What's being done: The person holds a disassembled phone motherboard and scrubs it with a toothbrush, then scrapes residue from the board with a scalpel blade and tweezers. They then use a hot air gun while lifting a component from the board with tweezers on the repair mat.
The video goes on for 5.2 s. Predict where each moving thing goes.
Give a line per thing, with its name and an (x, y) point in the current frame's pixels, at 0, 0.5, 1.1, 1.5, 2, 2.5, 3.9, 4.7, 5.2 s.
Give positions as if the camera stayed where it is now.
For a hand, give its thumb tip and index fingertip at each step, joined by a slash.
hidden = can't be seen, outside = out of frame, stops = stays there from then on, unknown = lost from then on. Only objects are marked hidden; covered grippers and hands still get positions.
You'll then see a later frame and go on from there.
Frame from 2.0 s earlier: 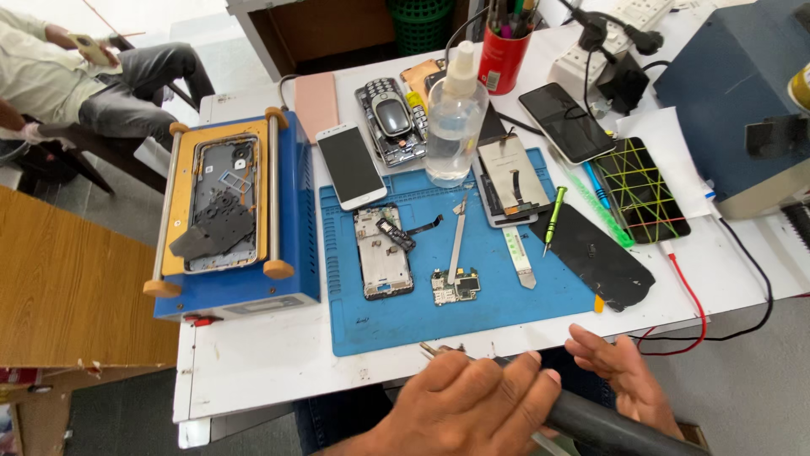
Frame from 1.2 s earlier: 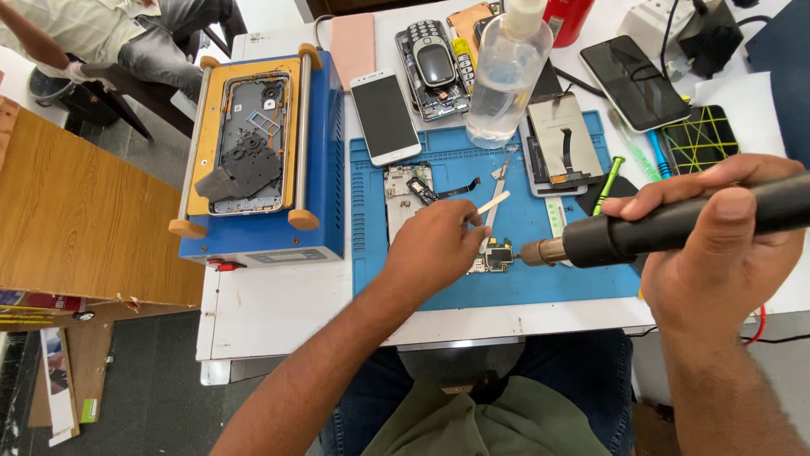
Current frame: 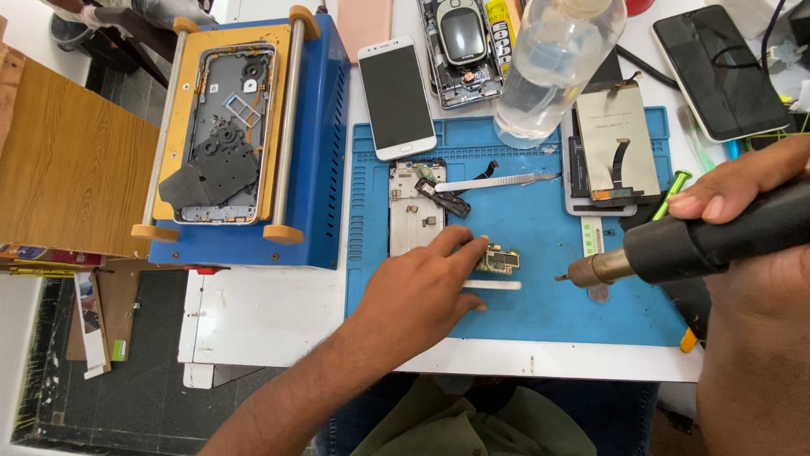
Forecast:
black hot air gun: (702, 241) (692, 274) (711, 306) (693, 301) (694, 285) outside (692, 320) (689, 296) (691, 270)
metal tweezers: (475, 284) (465, 244) (518, 273) (511, 257) (494, 215) (432, 223) (489, 269) (435, 195) (448, 191)
green phone motherboard: (491, 260) (494, 284) (490, 277) stops
left hand: (477, 308)/(479, 246) (472, 224)/(499, 243) (523, 247)/(549, 272) (518, 236)/(543, 258) (491, 217)/(510, 230) (456, 253)/(446, 227) (499, 258)/(540, 271) (431, 177)/(483, 177) (461, 191)/(471, 193)
right hand: outside/(731, 214) (725, 239)/(709, 245) (715, 327)/(732, 310) (717, 312)/(734, 298) (770, 317)/(735, 281) outside (778, 354)/(759, 305) outside/(744, 274) outside/(729, 238)

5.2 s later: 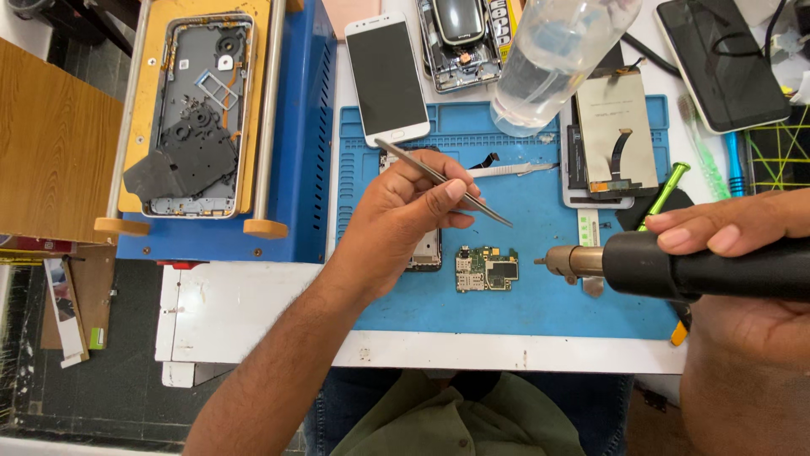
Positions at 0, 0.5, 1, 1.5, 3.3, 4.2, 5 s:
black hot air gun: (690, 267) (682, 263) (656, 278) (651, 283) (716, 280) (651, 291) (644, 298)
metal tweezers: (443, 182) (447, 191) (466, 193) (472, 204) (444, 266) (418, 273) (418, 257)
left hand: (458, 183)/(467, 184) (472, 210)/(471, 176) (480, 208)/(475, 175) (494, 223)/(489, 170) (460, 282)/(471, 264) (446, 289)/(456, 269) (448, 276)/(455, 255)
right hand: outside/(728, 234) outside/(722, 236) (681, 268)/(668, 254) (599, 278)/(650, 186) (757, 269)/(749, 241) (737, 301)/(695, 281) (711, 313)/(697, 298)

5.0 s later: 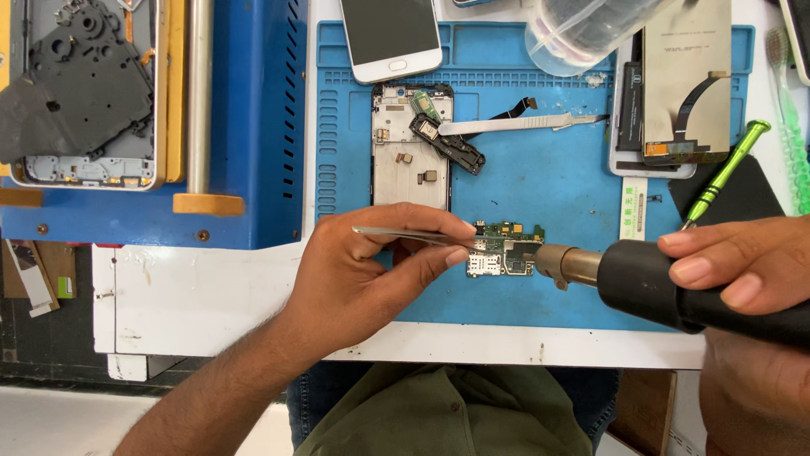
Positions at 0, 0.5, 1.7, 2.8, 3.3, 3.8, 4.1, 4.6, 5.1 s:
metal tweezers: (420, 237) (426, 235) (421, 233) (435, 236) (440, 246) (437, 248) (427, 295) (433, 282) (440, 280)
left hand: (457, 262)/(467, 235) (464, 259)/(472, 234) (457, 255)/(469, 230) (464, 259)/(474, 239) (463, 263)/(475, 244) (465, 267)/(474, 247) (455, 295)/(465, 273) (465, 290)/(470, 264) (471, 286)/(475, 260)
right hand: (773, 317)/(748, 292) (773, 299)/(747, 299) (799, 345)/(742, 299) outside/(736, 295) (754, 298)/(748, 292) outside/(737, 293) (808, 375)/(740, 290) outside/(733, 283) outside/(735, 283)

